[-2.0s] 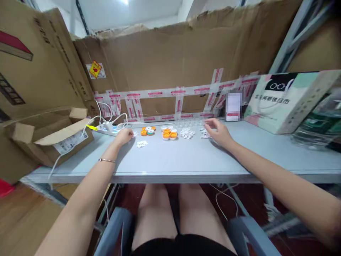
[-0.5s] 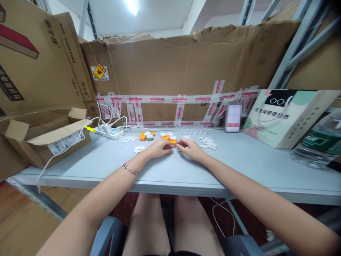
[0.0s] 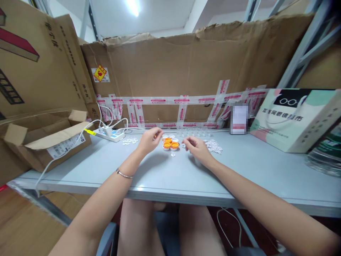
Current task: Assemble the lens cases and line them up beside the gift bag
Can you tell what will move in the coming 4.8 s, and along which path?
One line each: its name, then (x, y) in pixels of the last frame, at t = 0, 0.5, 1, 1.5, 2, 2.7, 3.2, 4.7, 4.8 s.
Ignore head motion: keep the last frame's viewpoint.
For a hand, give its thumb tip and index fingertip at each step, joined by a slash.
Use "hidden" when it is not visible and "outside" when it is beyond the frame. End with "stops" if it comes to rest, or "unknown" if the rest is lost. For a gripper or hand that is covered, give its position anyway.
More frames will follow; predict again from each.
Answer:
orange round cap: hidden hidden (143, 137) (164, 141) (172, 153) (174, 156) (173, 156) (170, 160) (171, 160)
small white ring: hidden hidden hidden hidden hidden hidden hidden (131, 142) (138, 139)
left hand: (162, 134)/(164, 136) (141, 136)/(145, 137) (144, 142)/(144, 140) (163, 144)/(165, 139) (172, 158)/(176, 152) (171, 157)/(172, 156) (151, 131)/(153, 133) (131, 144)/(130, 145) (139, 139)/(138, 141)
right hand: (184, 141)/(182, 145) (179, 148)/(179, 150) (180, 148)/(179, 149) (183, 144)/(182, 145) (181, 146)/(180, 147) (175, 153)/(175, 150) (173, 159)/(172, 153) (171, 162)/(169, 153) (172, 163)/(169, 153)

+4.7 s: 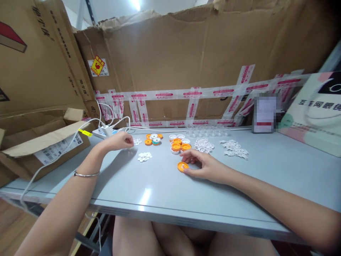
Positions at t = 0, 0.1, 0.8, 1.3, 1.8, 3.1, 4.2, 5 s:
small white ring: (133, 144) (141, 140) (182, 160) (183, 161) (182, 162) hidden hidden hidden
small white plastic insert: hidden hidden hidden hidden hidden hidden (144, 157) (179, 157)
left hand: (133, 146)/(132, 148) (143, 141)/(141, 143) (182, 162)/(182, 164) (181, 163)/(185, 166) (179, 165)/(182, 165) (179, 167)/(184, 168) (141, 158)/(143, 158) (178, 158)/(179, 159)
right hand: (184, 170)/(180, 158) (185, 171)/(180, 158) (186, 169)/(182, 157) (186, 169)/(182, 158) (186, 168)/(184, 164) (185, 168)/(185, 170) (186, 168)/(184, 162) (185, 167)/(181, 161)

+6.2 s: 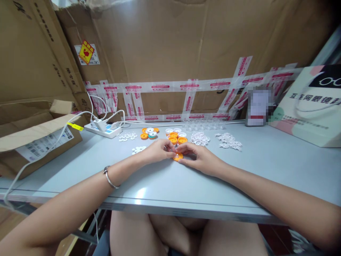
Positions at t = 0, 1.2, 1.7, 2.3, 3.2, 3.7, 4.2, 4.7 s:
small white plastic insert: hidden hidden (140, 148) (139, 148) (174, 149) (176, 156) stops
left hand: (176, 155)/(174, 154) (134, 150)/(137, 148) (137, 149)/(140, 149) (138, 147)/(138, 150) (175, 152)/(175, 151) (172, 160)/(175, 160) stops
right hand: (179, 161)/(176, 155) (181, 162)/(179, 153) (181, 162)/(178, 154) (181, 158)/(180, 152) (184, 151)/(181, 151) (184, 156)/(180, 159) stops

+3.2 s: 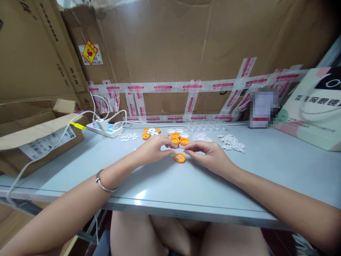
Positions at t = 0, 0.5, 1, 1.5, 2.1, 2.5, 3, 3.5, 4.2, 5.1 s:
orange round cap: (180, 158) (180, 159) (180, 159) (180, 159) (180, 159) (180, 159) (180, 158) (183, 155) (187, 148) (191, 144)
white round case body: (172, 132) (172, 132) (172, 132) (172, 132) (172, 132) (172, 132) (172, 132) (172, 130) (174, 126) (183, 141)
small white plastic insert: (176, 150) (178, 157) (179, 157) (179, 157) (180, 158) (180, 157) hidden hidden hidden hidden
left hand: (177, 153)/(178, 152) (174, 160)/(177, 161) (174, 160)/(177, 162) (173, 160)/(177, 162) (173, 161)/(177, 162) (174, 160)/(178, 162) (172, 140)/(172, 138) (171, 129)/(172, 130) (175, 129)/(176, 123) (182, 147)/(188, 135)
right hand: (186, 152)/(183, 152) (186, 157)/(182, 160) (186, 157)/(181, 160) (185, 157)/(181, 159) (185, 161)/(182, 160) (183, 161)/(182, 158) (181, 162)/(178, 156) (184, 160)/(182, 155) (186, 154)/(186, 145) (188, 149)/(189, 142)

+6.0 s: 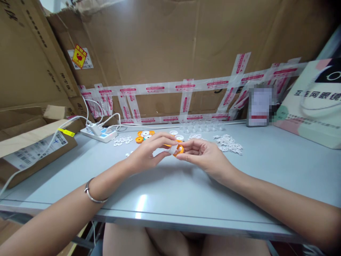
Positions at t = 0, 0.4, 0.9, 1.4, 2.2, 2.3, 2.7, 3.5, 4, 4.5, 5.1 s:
orange round cap: (179, 150) (180, 150) (180, 151) (181, 153) (180, 159) (178, 160) (178, 160) (180, 155) (181, 155) (181, 156) (177, 158)
white round case body: (173, 149) (175, 149) (176, 151) (177, 153) (174, 156) (175, 156) (174, 157) (175, 153) stops
left hand: (171, 153)/(179, 148) (171, 155)/(180, 146) (171, 156)/(180, 152) (171, 157)/(180, 155) (170, 160)/(181, 155) (171, 161)/(181, 152) (172, 162)/(181, 152) (174, 159)/(180, 150) (175, 159)/(178, 151) (173, 161)/(180, 156) (172, 158)/(181, 152)

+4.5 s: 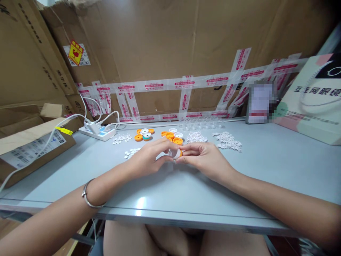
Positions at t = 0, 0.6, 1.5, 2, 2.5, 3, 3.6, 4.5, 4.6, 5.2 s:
orange round cap: (180, 154) (176, 155) (174, 154) (179, 145) (178, 147) (179, 149) (180, 151) (179, 154) stops
white round case body: (175, 153) (175, 151) (170, 145) (167, 140) (168, 143) (172, 148) (173, 150) (175, 154) stops
left hand: (172, 159)/(179, 153) (171, 155)/(180, 150) (168, 149)/(172, 143) (163, 149)/(168, 133) (164, 154)/(169, 140) (166, 156)/(173, 148) (168, 156)/(175, 150) (168, 158)/(177, 154) (169, 158)/(177, 152) (169, 160)/(177, 157)
right hand: (177, 161)/(173, 152) (176, 157)/(177, 151) (176, 157)/(172, 149) (179, 154)/(181, 141) (178, 157)/(182, 145) (177, 160)/(181, 149) (176, 161)/(179, 151) (178, 161)/(177, 155) stops

